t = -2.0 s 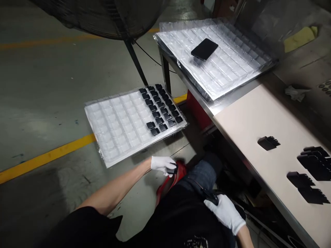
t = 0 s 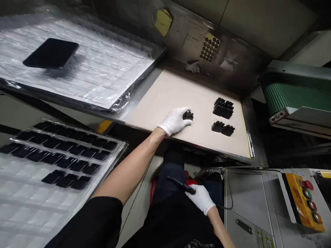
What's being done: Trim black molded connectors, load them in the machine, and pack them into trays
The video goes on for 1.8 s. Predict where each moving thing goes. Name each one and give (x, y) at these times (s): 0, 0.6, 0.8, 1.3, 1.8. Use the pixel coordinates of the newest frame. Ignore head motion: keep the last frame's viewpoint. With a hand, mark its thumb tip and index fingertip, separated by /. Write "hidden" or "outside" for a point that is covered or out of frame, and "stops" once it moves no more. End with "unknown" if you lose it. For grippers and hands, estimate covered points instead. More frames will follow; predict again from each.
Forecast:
black air blow gun with thin nozzle: (187, 188) (180, 186) (182, 184) (171, 186) (179, 180)
small bunch of black connectors: (188, 115) (141, 189) (133, 196) (82, 184) (32, 173)
left hand: (191, 121)/(192, 109) (145, 193)/(141, 191) (137, 196)/(140, 194) unknown
right hand: (187, 192)/(187, 193) (179, 189)/(187, 192) (179, 191)/(188, 190) (164, 196)/(178, 193) (170, 185)/(176, 185)

